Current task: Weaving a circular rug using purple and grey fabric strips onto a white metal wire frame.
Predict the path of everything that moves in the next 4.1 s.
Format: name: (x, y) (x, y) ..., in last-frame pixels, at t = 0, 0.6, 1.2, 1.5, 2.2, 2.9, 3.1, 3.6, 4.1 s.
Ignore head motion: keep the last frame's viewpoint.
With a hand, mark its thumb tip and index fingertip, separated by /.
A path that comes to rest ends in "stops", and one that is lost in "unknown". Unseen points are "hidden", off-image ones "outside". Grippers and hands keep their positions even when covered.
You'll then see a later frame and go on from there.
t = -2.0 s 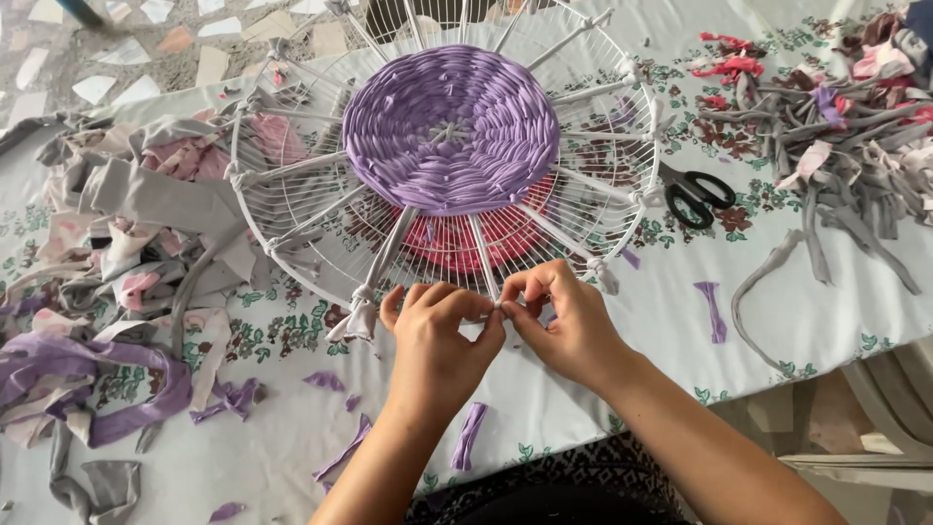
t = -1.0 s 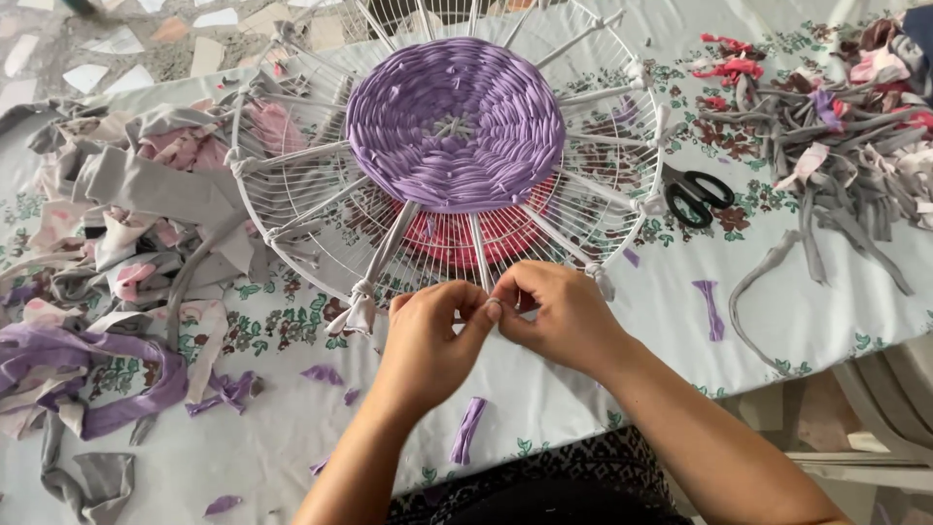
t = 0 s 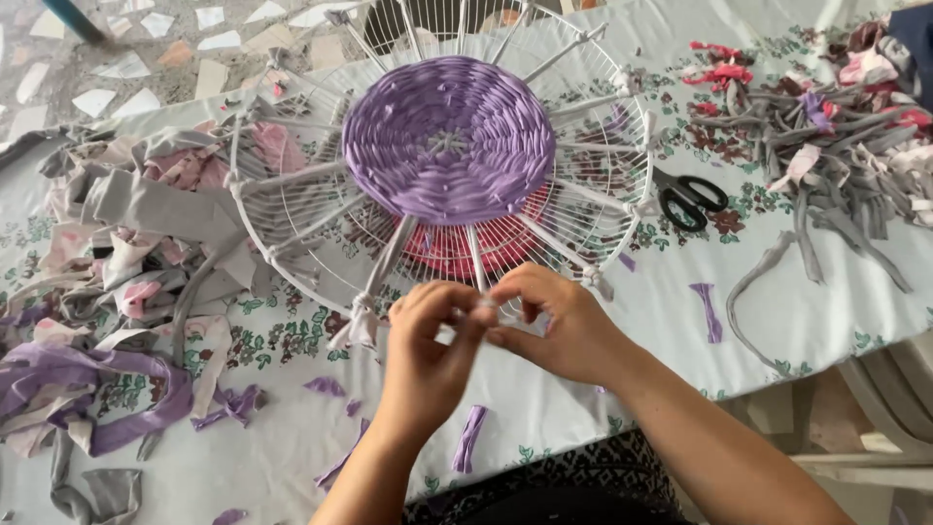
black-handled scissors: (679, 195) (679, 195) (679, 195) (679, 195) (669, 208) (737, 262) (602, 379) (566, 395) (573, 393)
white wire frame with purple woven rug: (448, 144) (449, 144) (476, 143) (454, 153) (431, 148) stops
light grey fabric warp strip: (480, 268) (494, 316) (485, 266) (510, 289) (460, 296) (453, 306) (440, 299) (434, 297) (429, 296)
left hand: (497, 311)/(491, 318) (484, 308)/(450, 260) (475, 348)/(494, 305) (516, 400)/(497, 362) (464, 360)/(474, 356) (456, 346)/(466, 338) (457, 339)/(459, 321) (448, 323)/(447, 304) (436, 318)/(443, 301)
right hand: (487, 335)/(492, 311) (564, 381)/(561, 384) (527, 307)/(496, 295) (529, 335)/(517, 348) (705, 226)/(701, 214) (728, 332)/(719, 301) (641, 441)/(607, 355) (605, 466)/(575, 382) (613, 447)/(576, 375)

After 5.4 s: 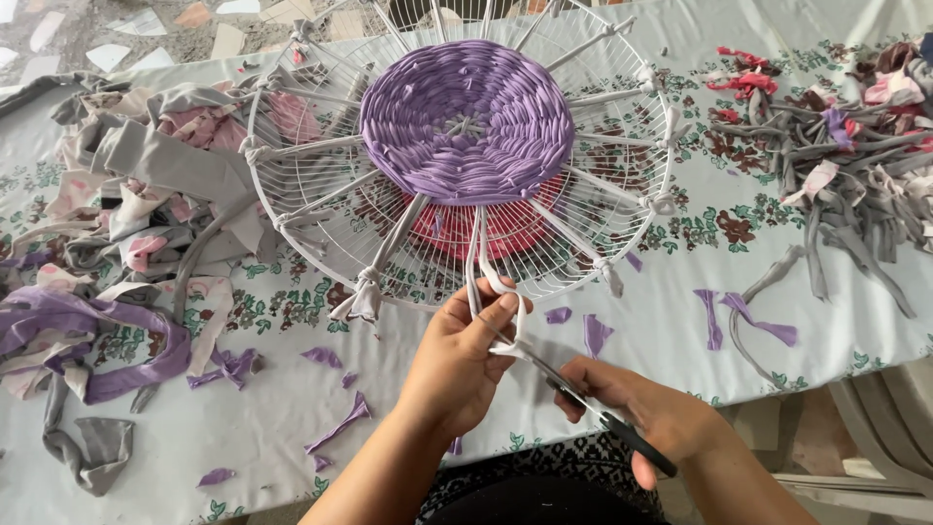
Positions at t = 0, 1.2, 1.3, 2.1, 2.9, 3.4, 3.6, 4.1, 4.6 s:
black-handled scissors: (586, 403) (608, 318) (618, 322) stops
light grey fabric warp strip: (485, 277) (471, 278) (472, 281) (489, 270) (488, 215) (482, 221) (476, 226) (453, 199) (487, 221)
left hand: (503, 303)/(506, 288) (489, 322)/(484, 282) (495, 330)/(491, 293) (488, 219)/(487, 212) (477, 202)/(492, 210) (484, 240)/(484, 255) (455, 231)/(463, 235) (467, 218)/(476, 261) (485, 227)/(484, 271)
right hand: (658, 476)/(565, 403) (649, 349)/(637, 353) (600, 313)/(577, 293) (507, 209)/(509, 208) (503, 235)/(499, 251) (488, 217)/(493, 258) (492, 211)/(487, 227) (518, 167)/(502, 172) (501, 242)/(504, 253)

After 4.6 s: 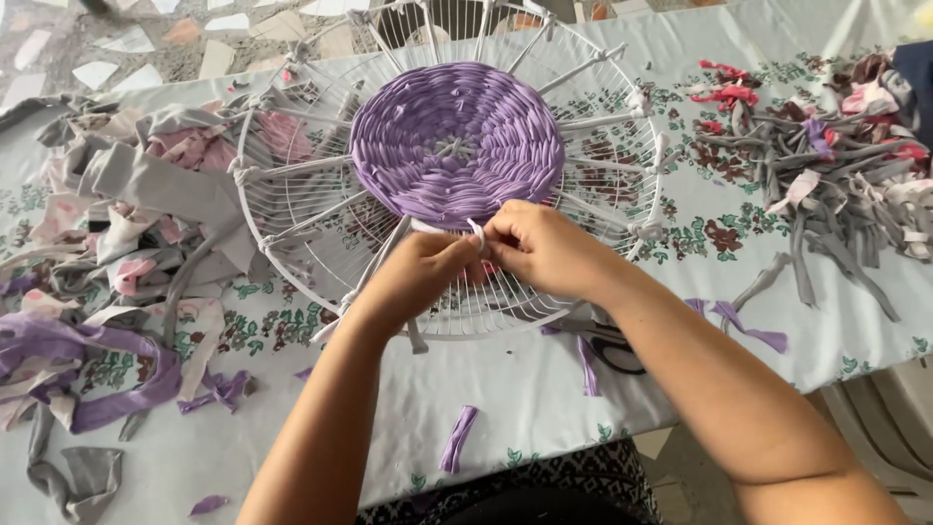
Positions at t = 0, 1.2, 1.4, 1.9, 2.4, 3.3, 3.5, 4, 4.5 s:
light grey fabric warp strip: (475, 236) (457, 240) (455, 236) (436, 230) (439, 221) (470, 227) (466, 239) stops
left hand: (474, 243)/(473, 286) (441, 246)/(447, 245) (436, 245)/(438, 247) (454, 260)/(446, 282) (462, 253)/(463, 240) (420, 238)/(426, 234) (424, 255)/(428, 260) (449, 249)/(444, 258) (452, 261)/(451, 275)
right hand: (489, 256)/(493, 267) (469, 263)/(476, 269) (479, 264)/(488, 269) (474, 242)/(460, 231) (475, 238)/(473, 226) (555, 219)/(555, 219) (541, 260)/(544, 259) (470, 235)/(479, 227) (479, 226)/(489, 225)

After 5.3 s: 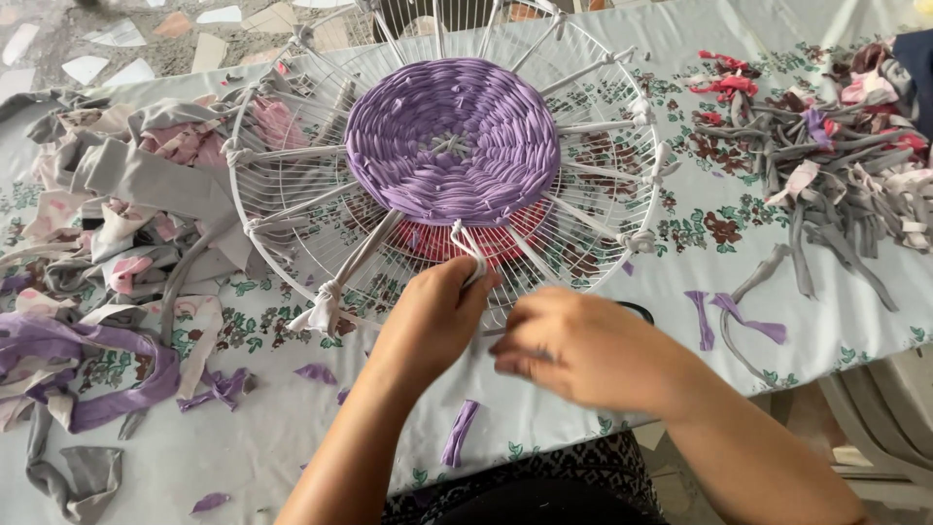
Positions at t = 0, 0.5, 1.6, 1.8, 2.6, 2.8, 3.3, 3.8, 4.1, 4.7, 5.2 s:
light grey fabric warp strip: (469, 249) (490, 225) (491, 227) (490, 230) (493, 223) (513, 249) (480, 209) (481, 237) (481, 229) (486, 233) (474, 246)
left hand: (491, 284)/(471, 305) (472, 239)/(488, 228) (490, 253)/(480, 227) (489, 249)/(482, 235) (488, 240)/(497, 230) (500, 263)/(494, 229) (495, 235)/(478, 248) (488, 256)/(472, 244) (480, 253)/(476, 230) (484, 254)/(482, 234) (469, 252)/(472, 224)
right hand: (501, 369)/(505, 361) (522, 238)/(511, 257) (502, 226)/(496, 224) (497, 226)/(493, 233) (498, 274)/(509, 278) (513, 230)/(509, 255) (500, 244)/(498, 231) (497, 237)/(491, 231) (492, 241)/(488, 230) (496, 231)/(500, 220) (494, 287)/(498, 266)

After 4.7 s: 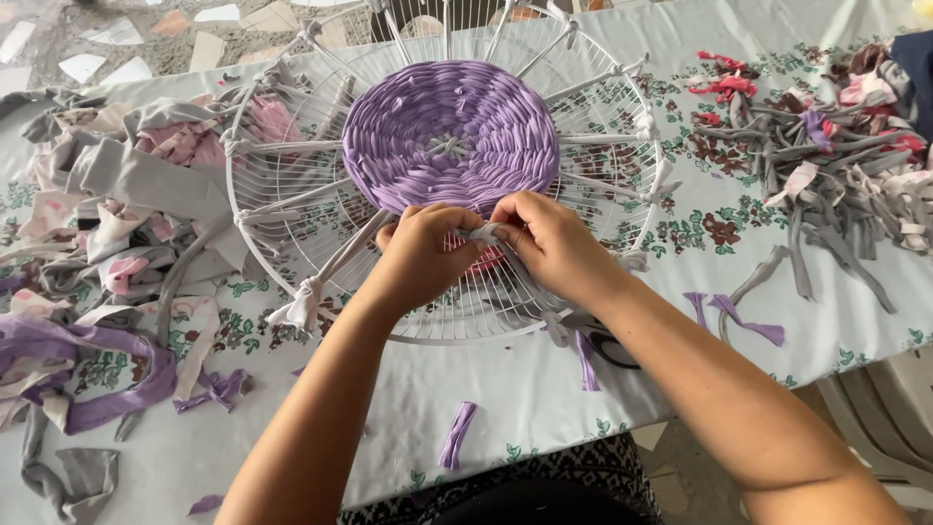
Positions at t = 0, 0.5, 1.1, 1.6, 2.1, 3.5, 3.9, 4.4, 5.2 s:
light grey fabric warp strip: (483, 235) (470, 248) (388, 274) stops
light grey fabric warp strip: (528, 283) (528, 283) (509, 294) (497, 274) (489, 277) (490, 266) (493, 264) (482, 258) (482, 270)
left hand: (480, 255)/(478, 235) (465, 254)/(468, 226) (503, 342)/(489, 339) (511, 331)/(513, 309) (492, 350)/(504, 318) (515, 326)/(510, 330) (516, 325)/(511, 317) (500, 321)/(510, 328) (491, 324)/(490, 312)
right hand: (492, 232)/(496, 221) (490, 288)/(495, 267) (541, 355)/(545, 345) (542, 316)/(544, 318) (510, 344)/(521, 335) (528, 323)/(532, 313) (529, 322)/(536, 311) (525, 328)/(532, 316) (506, 324)/(516, 317)

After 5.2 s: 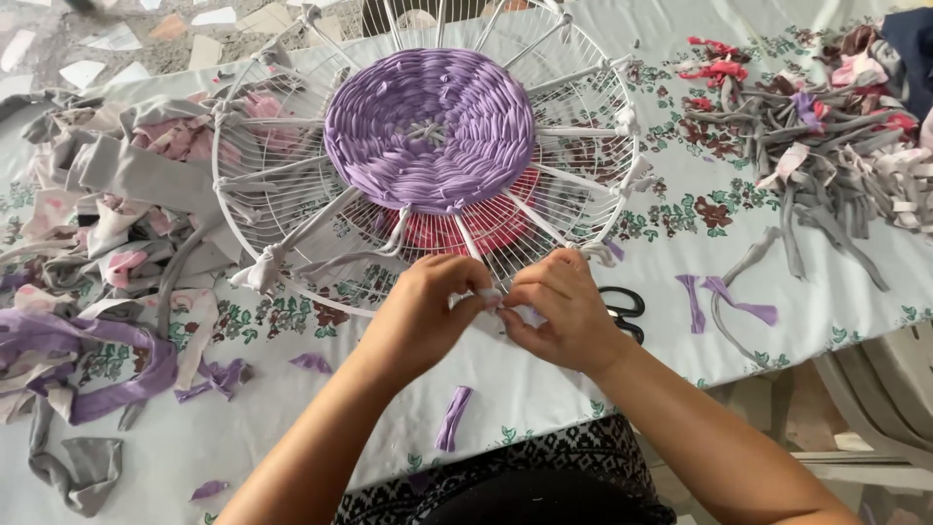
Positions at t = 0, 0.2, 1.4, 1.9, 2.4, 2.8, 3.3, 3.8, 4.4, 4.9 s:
black-handled scissors: (612, 311) (612, 311) (612, 311) (612, 311) (590, 318) (617, 366) (599, 404) (577, 417) (555, 413) (565, 410)
light grey fabric warp strip: (475, 255) (476, 252) (477, 266) (474, 258) (452, 267) (441, 300) (462, 306) (460, 310) (479, 302) (478, 304)
left hand: (484, 307)/(483, 296) (483, 288)/(478, 277) (483, 319)/(489, 301) (492, 300)/(484, 309) (447, 333)/(453, 313) (432, 367)/(444, 363) (447, 372)/(460, 374) (457, 379)/(474, 379) (493, 359)/(510, 348) (515, 364)/(527, 340)
right hand: (498, 307)/(507, 301) (502, 305)/(511, 307) (498, 328)/(502, 333) (551, 341)/(544, 339) (608, 339)/(619, 313) (675, 399)/(653, 373) (672, 473)/(618, 404) (664, 493)/(593, 398) (635, 496)/(588, 386) (627, 487)/(614, 414)

